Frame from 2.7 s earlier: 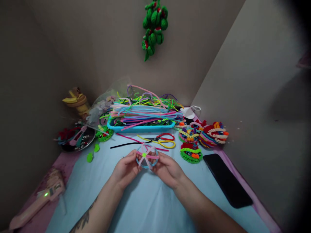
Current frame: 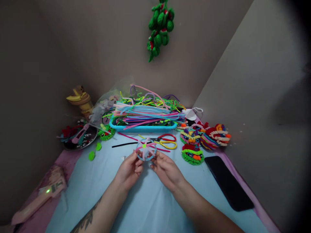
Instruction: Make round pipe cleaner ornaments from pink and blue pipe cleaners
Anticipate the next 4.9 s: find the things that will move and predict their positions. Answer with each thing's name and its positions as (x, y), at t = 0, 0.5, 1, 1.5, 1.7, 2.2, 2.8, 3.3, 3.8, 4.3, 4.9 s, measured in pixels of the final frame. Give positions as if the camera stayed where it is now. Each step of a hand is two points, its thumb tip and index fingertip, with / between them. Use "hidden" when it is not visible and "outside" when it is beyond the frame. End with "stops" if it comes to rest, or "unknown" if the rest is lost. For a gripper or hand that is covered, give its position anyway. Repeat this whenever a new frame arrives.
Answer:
round pink and blue pipe cleaner ornament: (146, 150) (150, 151) (157, 150) (152, 153) (153, 155) (152, 161) (149, 163) (153, 180) (149, 187) (145, 186) (154, 155)
left hand: (139, 151)/(139, 152) (142, 152)/(144, 154) (150, 161)/(149, 156) (149, 162)/(151, 164) (150, 163)/(152, 167) (140, 151)/(144, 157) (140, 157)/(139, 160) (148, 170)/(142, 173) (147, 173)/(141, 176) (146, 171)/(142, 176) (145, 157)/(142, 153)
right hand: (156, 157)/(154, 154) (156, 156)/(152, 152) (161, 153)/(160, 153) (157, 156)/(155, 154) (158, 158)/(156, 155) (163, 164)/(156, 156) (160, 165)/(154, 159) (157, 161)/(155, 167) (154, 173)/(155, 176) (152, 177)/(152, 179) (162, 153)/(162, 154)

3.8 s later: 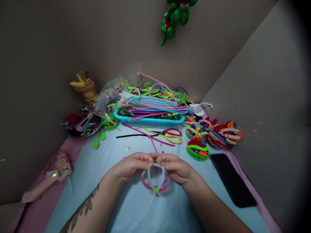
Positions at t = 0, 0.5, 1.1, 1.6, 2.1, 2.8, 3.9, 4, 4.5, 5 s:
round pink and blue pipe cleaner ornament: (155, 179) (151, 178) (161, 148) (154, 147) (134, 144) (144, 142) (123, 136) (124, 135) (130, 132) (121, 129)
left hand: (154, 166)/(147, 168) (152, 164)/(148, 168) (152, 150)/(148, 145) (150, 150)/(150, 154) (129, 145)/(130, 139) (138, 149)/(138, 152) (119, 138)/(118, 139) (120, 138)/(119, 138) (126, 138)/(126, 136) (116, 136)/(116, 133)
right hand: (161, 166)/(161, 169) (159, 170)/(159, 172) (169, 147)/(169, 148) (164, 147)/(160, 145) (160, 149)/(151, 149) (151, 172)/(145, 170) (142, 166)/(143, 170) (143, 165)/(143, 170) (145, 169)/(145, 176) (152, 173)/(150, 180)

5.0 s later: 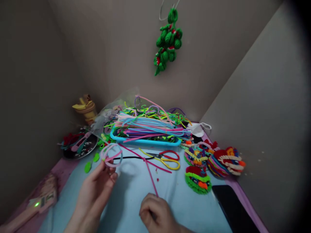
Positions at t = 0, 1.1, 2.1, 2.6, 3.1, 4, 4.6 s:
round pink and blue pipe cleaner ornament: (113, 155) (89, 159) (114, 192) (121, 206) (128, 212) (123, 202) (129, 206)
long hot pink pipe cleaner: (144, 159) (128, 148) (155, 209) (166, 211) (174, 218) (176, 214) (178, 220)
left hand: (106, 163)/(107, 160) (86, 165)/(91, 165) (111, 199)/(112, 198) (121, 210)/(121, 208) (126, 222)/(128, 210) (121, 210)/(123, 204) (127, 216)/(130, 208)
right hand: (141, 211)/(139, 221) (130, 153)/(127, 150) outside/(125, 225) (141, 227)/(126, 215) (144, 222)/(137, 206) (135, 214)/(135, 207) (143, 213)/(139, 208)

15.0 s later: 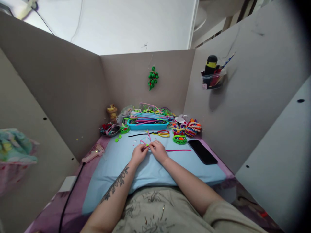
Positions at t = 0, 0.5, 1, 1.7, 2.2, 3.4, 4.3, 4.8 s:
round pink and blue pipe cleaner ornament: (146, 144) (148, 143) (146, 142) (146, 144) (144, 144) (144, 140) (145, 135) (141, 136)
long hot pink pipe cleaner: (168, 150) (168, 150) (166, 150) (167, 150) (165, 146) (154, 138) (154, 133) (146, 138)
left hand: (147, 149)/(147, 150) (147, 146)/(144, 142) (146, 144)/(143, 141) (146, 145)/(145, 143) (143, 143)/(141, 142) (143, 143)/(141, 142) (146, 140)/(144, 139) (142, 140)/(140, 140)
right hand: (150, 146)/(149, 147) (151, 144)/(150, 145) (149, 146)/(146, 146) (149, 146)/(147, 146) (152, 144)/(150, 144) (159, 136)/(159, 136) (146, 143)/(148, 144) (145, 155)/(146, 157)

